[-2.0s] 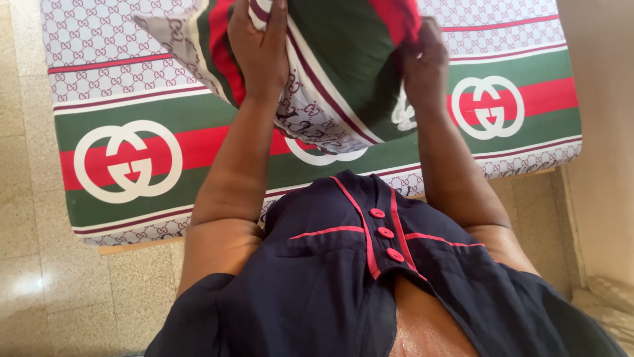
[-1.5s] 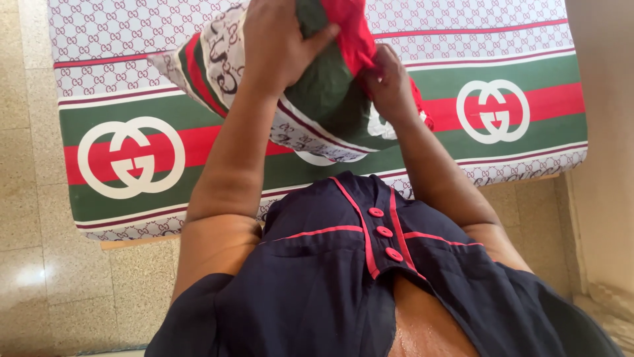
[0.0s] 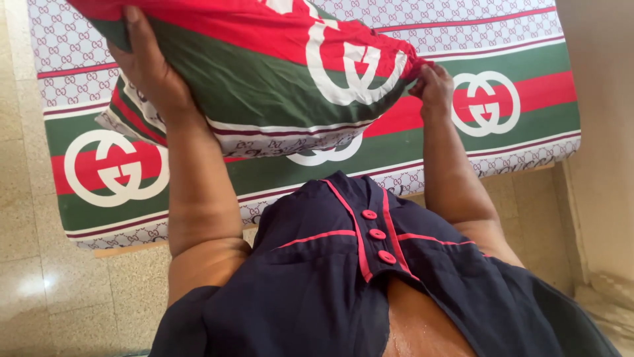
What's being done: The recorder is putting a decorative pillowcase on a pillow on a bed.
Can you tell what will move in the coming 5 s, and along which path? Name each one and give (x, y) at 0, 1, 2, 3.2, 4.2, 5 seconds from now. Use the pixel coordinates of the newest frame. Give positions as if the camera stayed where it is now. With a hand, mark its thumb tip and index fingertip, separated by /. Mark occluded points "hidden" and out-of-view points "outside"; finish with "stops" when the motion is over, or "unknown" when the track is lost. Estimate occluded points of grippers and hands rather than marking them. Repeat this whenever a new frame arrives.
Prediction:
pillow in green, red and white patterned pillowcase: (260, 74) (320, 72) (278, 98) (329, 51) (317, 64) (303, 57)
left hand: (137, 19)/outside (161, 69)/(155, 57) (332, 76)/(316, 47) (196, 22)/outside (181, 1)/outside (233, 74)/(233, 63)
right hand: (424, 64)/(421, 65) (472, 20)/outside (362, 54)/(369, 29) outside outside (376, 55)/(381, 23)

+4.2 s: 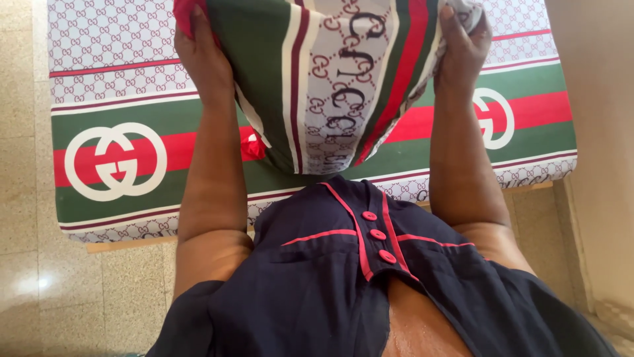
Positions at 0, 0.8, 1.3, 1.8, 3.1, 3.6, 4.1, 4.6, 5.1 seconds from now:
pillow in green, red and white patterned pillowcase: (322, 74) (307, 69) (312, 61) (339, 80) (320, 93) (319, 98) (324, 107) (322, 117) (335, 104)
left hand: (197, 12)/(209, 4) (240, 83)/(240, 73) (260, 76)/(260, 61) (310, 115)/(312, 106) (300, 98)/(277, 59) (252, 102)/(219, 102) (246, 110)/(239, 120) (311, 102)/(282, 67) (314, 90)/(286, 62)
right hand: (450, 11)/(451, 7) (378, 69)/(383, 40) (376, 46)/(378, 26) unknown

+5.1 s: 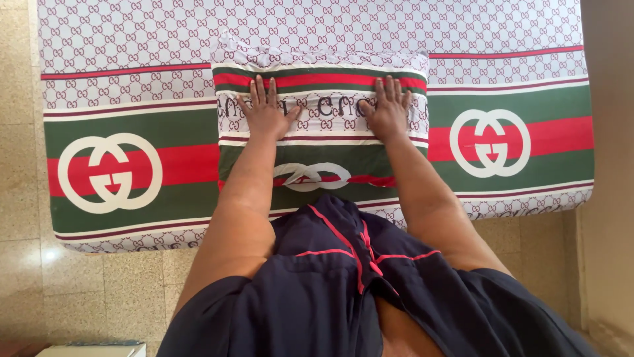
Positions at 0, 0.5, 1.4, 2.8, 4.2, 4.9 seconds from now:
pillow in green, red and white patterned pillowcase: (320, 124) (331, 122) (338, 119) (332, 123) (340, 144) (324, 148)
left hand: (300, 109)/(271, 78) (315, 101)/(302, 70) (309, 87)/(281, 64) (236, 116)/(226, 121) (338, 137)/(318, 105) (247, 143)/(211, 142)
right hand: (359, 103)/(379, 78) (365, 92)/(382, 70) (348, 90)/(360, 64) (432, 110)/(439, 112) (355, 166)/(361, 135) (416, 153)/(426, 152)

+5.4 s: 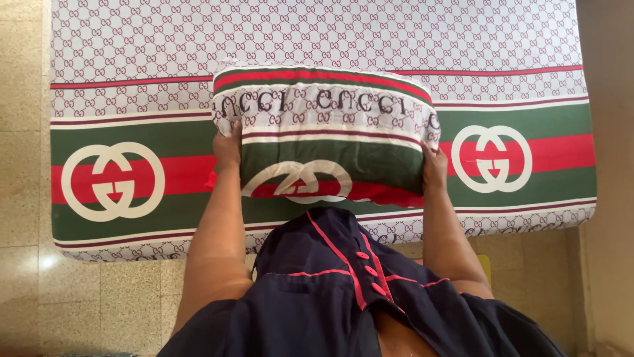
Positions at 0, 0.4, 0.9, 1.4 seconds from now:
pillow in green, red and white patterned pillowcase: (325, 134) (314, 130) (315, 120) (316, 114)
left hand: (238, 121)/(232, 122) (235, 124)/(223, 128) (240, 102)/(242, 106) (241, 90)/(242, 94)
right hand: (421, 141)/(421, 141) (403, 143)/(404, 145) (402, 136)/(403, 136) (402, 139)/(401, 138)

